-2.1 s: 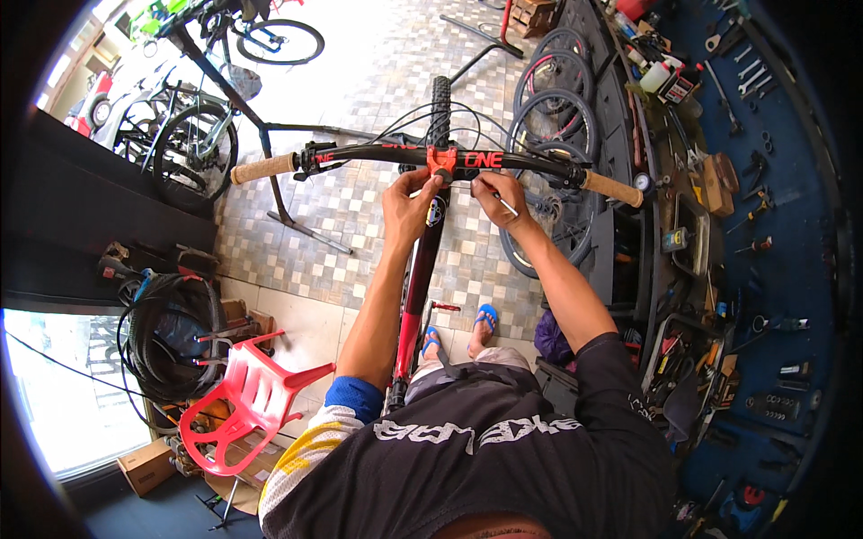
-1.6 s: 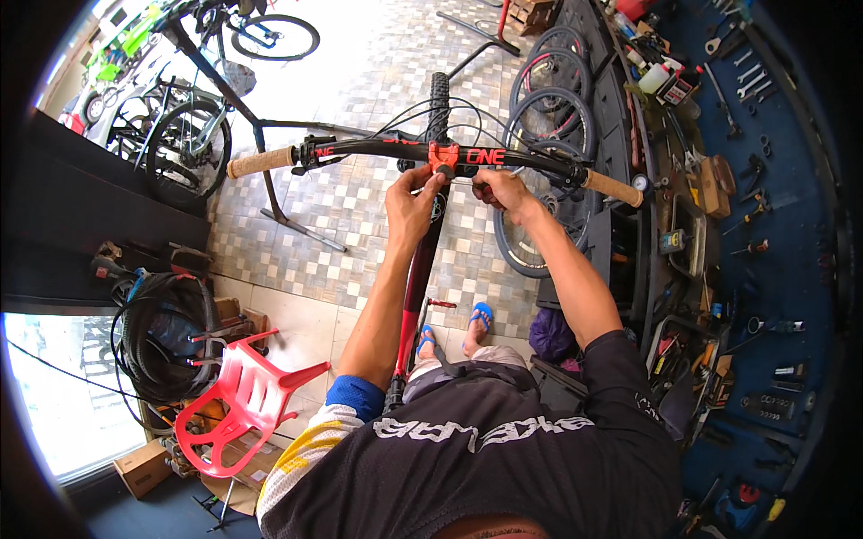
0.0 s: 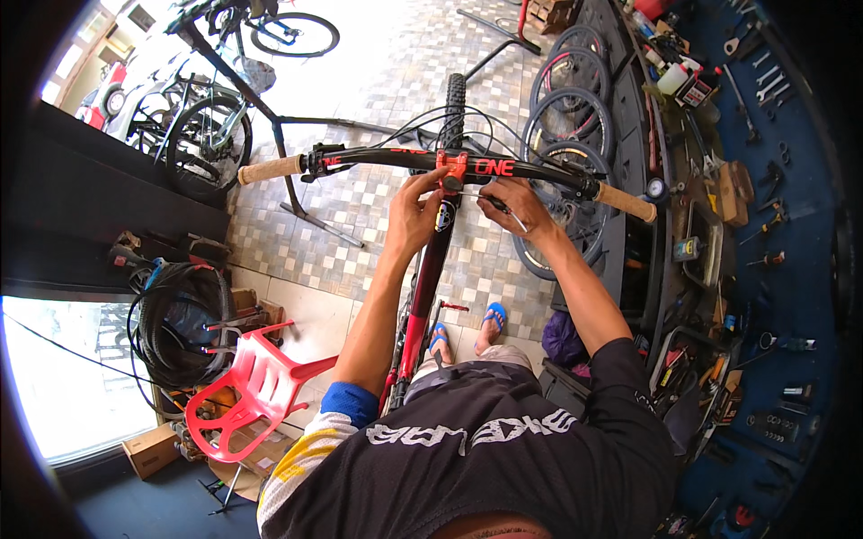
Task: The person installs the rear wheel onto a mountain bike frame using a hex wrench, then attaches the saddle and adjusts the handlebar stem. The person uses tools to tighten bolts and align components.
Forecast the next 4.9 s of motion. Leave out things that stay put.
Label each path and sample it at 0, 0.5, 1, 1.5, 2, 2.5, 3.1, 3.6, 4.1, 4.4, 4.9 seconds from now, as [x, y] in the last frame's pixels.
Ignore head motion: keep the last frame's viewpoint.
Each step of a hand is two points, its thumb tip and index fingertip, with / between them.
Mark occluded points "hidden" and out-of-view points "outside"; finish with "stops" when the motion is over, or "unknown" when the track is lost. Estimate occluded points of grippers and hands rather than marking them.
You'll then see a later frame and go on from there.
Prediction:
red and black three-way hex wrench: [498, 203] [491, 205] [498, 201] [498, 196] [500, 206] [409, 215] [404, 181] stops
left hand: [440, 192]/[446, 168] [440, 193]/[443, 170] [442, 192]/[445, 170] [449, 187]/[452, 165] [446, 235]/[438, 212] [407, 211]/[411, 203] [404, 183]/[409, 179] [409, 186]/[416, 179] [387, 190]/[395, 186] [405, 196]/[408, 180] [406, 186]/[403, 172]
right hand: [482, 206]/[483, 196] [478, 204]/[480, 197] [476, 194]/[477, 203] [483, 188]/[489, 206] [480, 221]/[483, 206] [424, 215]/[417, 203] [424, 186]/[417, 192] [428, 187]/[422, 190] [433, 183]/[422, 183] stops

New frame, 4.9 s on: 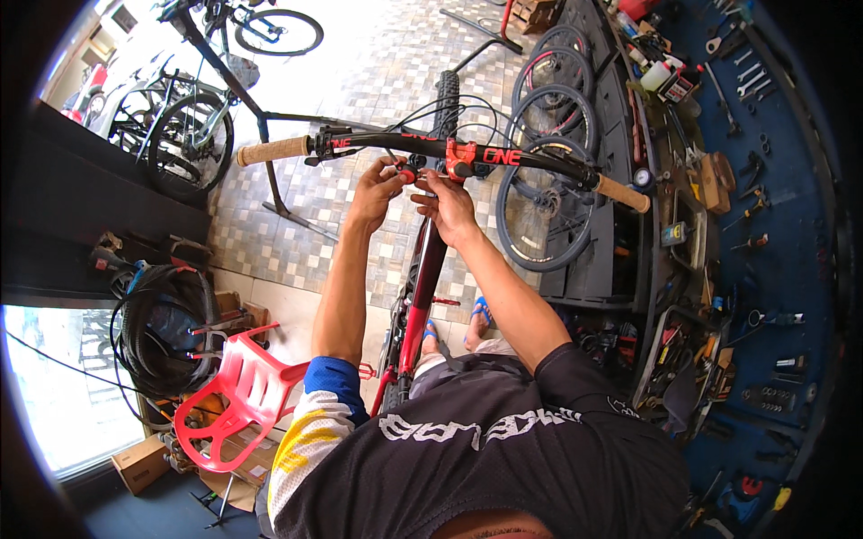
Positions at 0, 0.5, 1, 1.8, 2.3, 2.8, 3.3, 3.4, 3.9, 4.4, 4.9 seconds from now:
left hand: [405, 174]/[401, 160] [384, 160]/[394, 167] [393, 182]/[399, 172] [394, 167]/[406, 179] [398, 176]/[401, 166] [403, 182]/[406, 170] [399, 188]/[405, 175] [397, 184]/[402, 171] [400, 170]/[408, 161] [385, 155]/[413, 167] [387, 174]/[407, 178]

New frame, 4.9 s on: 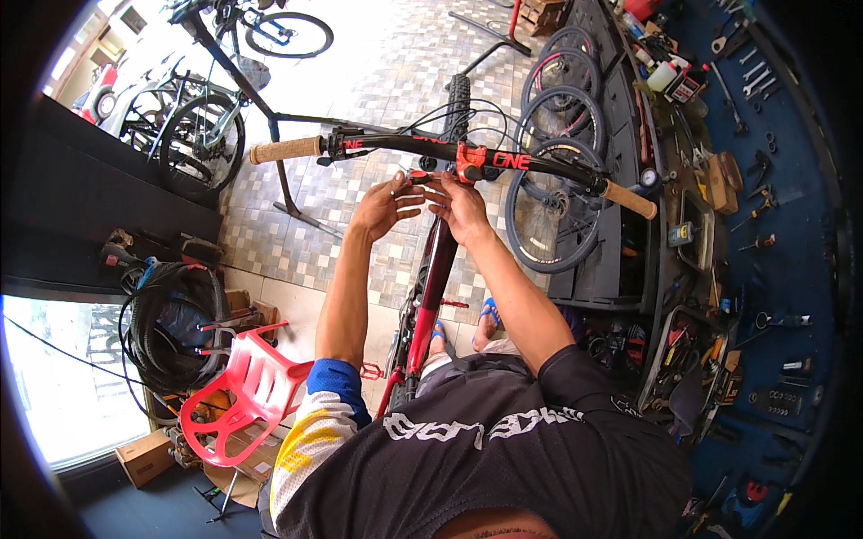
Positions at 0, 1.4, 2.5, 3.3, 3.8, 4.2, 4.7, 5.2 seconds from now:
left hand: [396, 173]/[416, 178] [380, 159]/[396, 168] [417, 185]/[423, 182] [416, 159]/[411, 181] [417, 160]/[398, 180] [419, 157]/[404, 176] stops
right hand: [446, 172]/[430, 175] [444, 173]/[434, 172] [445, 173]/[432, 172] [556, 122]/[563, 126] [557, 139]/[564, 150] [561, 145]/[567, 152] stops

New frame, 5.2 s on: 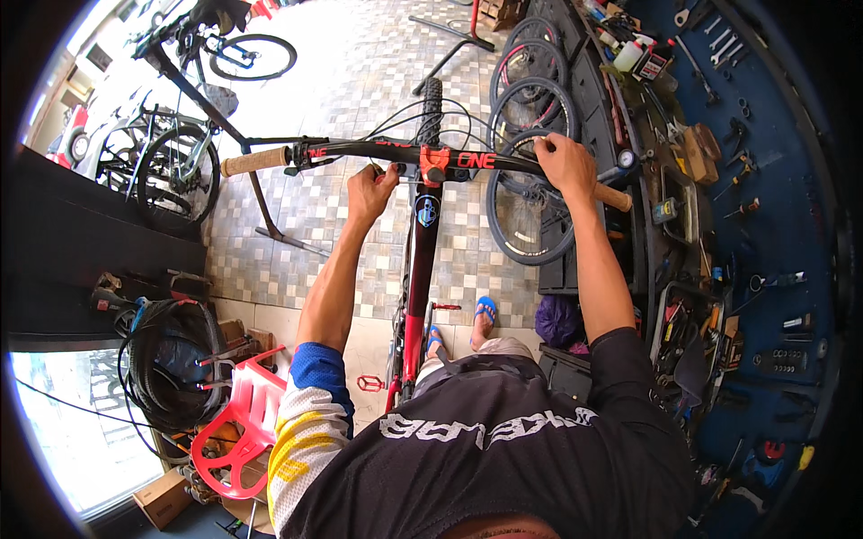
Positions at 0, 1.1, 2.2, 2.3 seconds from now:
red and black three-way hex wrench: [386, 172] [450, 248] [467, 201] [466, 201]
left hand: [396, 165]/[383, 183] [449, 251]/[448, 243] [368, 160]/[368, 152] [368, 158]/[367, 152]
right hand: [540, 139]/[546, 148] [467, 260]/[467, 241] [453, 205]/[454, 197] [453, 205]/[453, 198]

